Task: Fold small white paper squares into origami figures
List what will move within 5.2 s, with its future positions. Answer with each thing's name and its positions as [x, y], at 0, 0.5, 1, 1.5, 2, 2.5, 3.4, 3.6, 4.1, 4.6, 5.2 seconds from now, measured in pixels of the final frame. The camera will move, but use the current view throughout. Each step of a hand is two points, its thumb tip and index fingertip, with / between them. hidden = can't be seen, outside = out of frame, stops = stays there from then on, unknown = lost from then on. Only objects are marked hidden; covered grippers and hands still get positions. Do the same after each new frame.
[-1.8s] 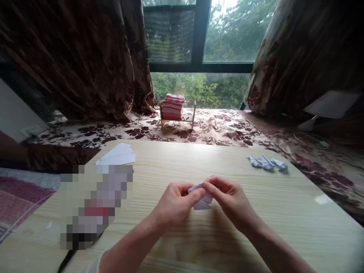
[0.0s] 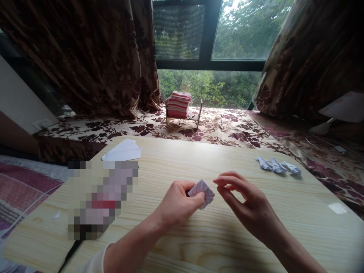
partly folded white paper square: [202, 193] [202, 189] [201, 190] [199, 189] [199, 185] [201, 188] [195, 181] [195, 181] [196, 182] [197, 185] [199, 186]
left hand: [204, 196]/[201, 206] [209, 195]/[212, 203] [202, 197]/[206, 206] [204, 195]/[206, 203] [203, 188]/[204, 201] [208, 192]/[210, 201] [201, 179]/[204, 181] [201, 179]/[203, 181] [203, 180]/[204, 183] [205, 181]/[207, 190] [206, 187]/[206, 198]
right hand: [217, 187]/[211, 185] [211, 193]/[210, 195] [211, 197]/[208, 198] [213, 200]/[201, 197] [212, 189]/[208, 193] [208, 193]/[209, 201] [209, 194]/[201, 186] [209, 193]/[201, 187] [211, 194]/[201, 188] [210, 191]/[207, 191] [210, 189]/[210, 193]

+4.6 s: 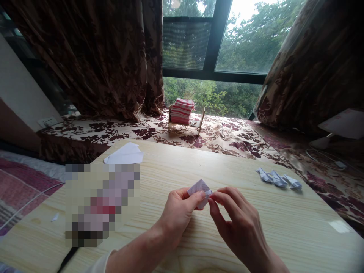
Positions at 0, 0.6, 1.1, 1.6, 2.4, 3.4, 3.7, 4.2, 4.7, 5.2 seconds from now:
partly folded white paper square: [200, 193] [202, 194] [201, 192] [202, 197] [205, 206] [206, 214] [212, 218] [207, 209] [203, 199] [203, 203]
left hand: [209, 189]/[210, 198] [209, 196]/[209, 206] [210, 196]/[209, 205] [210, 201]/[209, 210] [215, 204]/[214, 210] [217, 213]/[212, 217] [226, 219]/[221, 226] [222, 206]/[212, 212] [210, 199]/[212, 200] [205, 186]/[207, 196]
right hand: [213, 200]/[210, 200] [213, 198]/[212, 202] [212, 197]/[212, 203] [213, 195]/[214, 204] [212, 197]/[214, 208] [212, 195]/[219, 214] [211, 199]/[223, 217] [210, 197]/[214, 209] [225, 183]/[215, 200] [212, 195]/[217, 211]

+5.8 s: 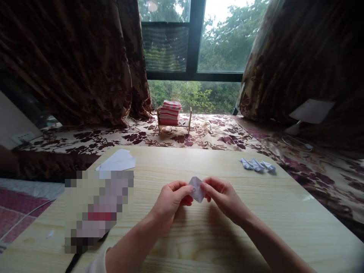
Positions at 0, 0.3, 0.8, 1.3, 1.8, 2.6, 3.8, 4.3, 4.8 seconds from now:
partly folded white paper square: [197, 189] [199, 190] [199, 195] [195, 189] [191, 191] [193, 194] stops
left hand: [197, 186]/[195, 190] [200, 190]/[202, 195] [201, 192]/[204, 194] [197, 188]/[202, 189] [192, 181]/[198, 188] [196, 185]/[201, 192] [201, 192]/[202, 198] [201, 191]/[204, 198] [201, 193]/[204, 202]
right hand: [200, 184]/[203, 194] [204, 183]/[205, 195] [203, 185]/[200, 192] [204, 195]/[198, 182] [203, 198]/[196, 184] [201, 193]/[200, 196] [198, 189]/[202, 194] [200, 187]/[201, 194] [200, 188]/[201, 197]

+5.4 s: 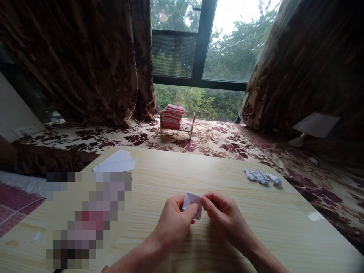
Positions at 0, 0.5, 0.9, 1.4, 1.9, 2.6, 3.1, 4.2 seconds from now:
partly folded white paper square: [193, 205] [193, 205] [193, 203] [193, 203] [194, 204] [195, 198] stops
left hand: [201, 204]/[202, 214] [201, 203]/[199, 214] [201, 203]/[201, 212] [195, 207]/[199, 212] [198, 206]/[200, 212] [199, 200]/[199, 207] [199, 198]/[198, 207] [199, 201]/[201, 204]
right hand: [201, 199]/[201, 210] [201, 199]/[203, 210] [202, 198]/[204, 210] [202, 200]/[202, 212] [209, 196]/[204, 194] [205, 198]/[203, 192] [204, 200]/[200, 198] [206, 198]/[200, 201]

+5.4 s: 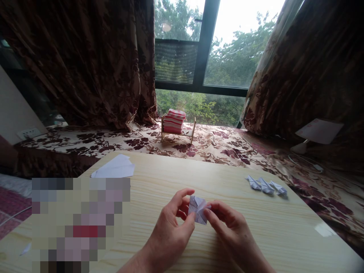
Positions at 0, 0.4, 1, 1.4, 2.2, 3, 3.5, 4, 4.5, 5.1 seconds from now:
partly folded white paper square: [198, 209] [198, 210] [198, 208] [195, 209] [193, 214] [190, 211] [191, 208] [192, 211] [191, 204] [199, 222]
left hand: [197, 212]/[196, 194] [195, 210]/[196, 199] [196, 210]/[193, 207] [196, 213]/[187, 196] [198, 215]/[201, 228] [200, 210]/[199, 224] [198, 208]/[200, 224] [200, 211]/[200, 218] [198, 206]/[198, 211] [206, 219]/[205, 231]
right hand: [204, 211]/[200, 215] [205, 209]/[201, 213] [205, 211]/[200, 212] [202, 216]/[198, 215] [206, 220]/[200, 220] [205, 223]/[193, 218] [199, 216]/[199, 227] [200, 213]/[198, 223] [198, 207]/[196, 221] [204, 209]/[205, 224]

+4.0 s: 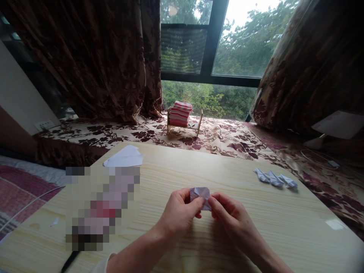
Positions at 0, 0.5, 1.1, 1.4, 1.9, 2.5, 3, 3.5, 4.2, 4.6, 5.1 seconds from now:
partly folded white paper square: [200, 198] [199, 191] [207, 208] [208, 212] [207, 208] [212, 208] [202, 201] [201, 203] [203, 208] stops
left hand: [209, 198]/[209, 204] [207, 193]/[207, 198] [214, 205]/[213, 216] [217, 206]/[212, 221] [216, 203]/[216, 214] [215, 200]/[217, 216] [207, 196]/[209, 207] [207, 200]/[209, 210] [209, 205]/[205, 217] [204, 200]/[199, 212] [207, 202]/[202, 215]
right hand: [209, 199]/[206, 209] [206, 194]/[204, 207] [212, 196]/[213, 210] [208, 201]/[209, 210] [211, 197]/[210, 205] [215, 193]/[215, 204] [218, 205]/[208, 196] [217, 207]/[208, 200] [217, 208]/[207, 203] [216, 207]/[206, 200] [217, 208]/[208, 205]

